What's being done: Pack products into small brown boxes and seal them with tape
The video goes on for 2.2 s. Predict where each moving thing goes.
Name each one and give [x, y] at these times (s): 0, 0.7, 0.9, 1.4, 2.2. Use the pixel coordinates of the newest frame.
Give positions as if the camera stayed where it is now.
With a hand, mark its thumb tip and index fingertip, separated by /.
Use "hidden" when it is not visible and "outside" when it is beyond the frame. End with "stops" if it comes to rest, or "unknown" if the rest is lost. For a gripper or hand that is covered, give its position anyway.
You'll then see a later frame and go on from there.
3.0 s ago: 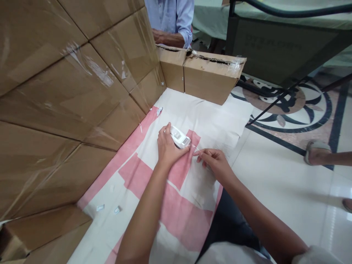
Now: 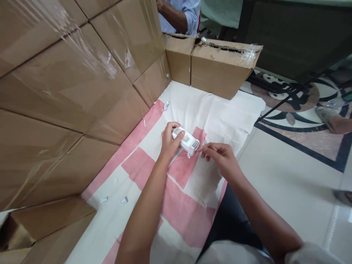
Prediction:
right hand: [204, 149]/[218, 160] [198, 147]/[211, 157] [197, 145]/[210, 156] [191, 144]/[201, 157] [194, 143]/[198, 154]

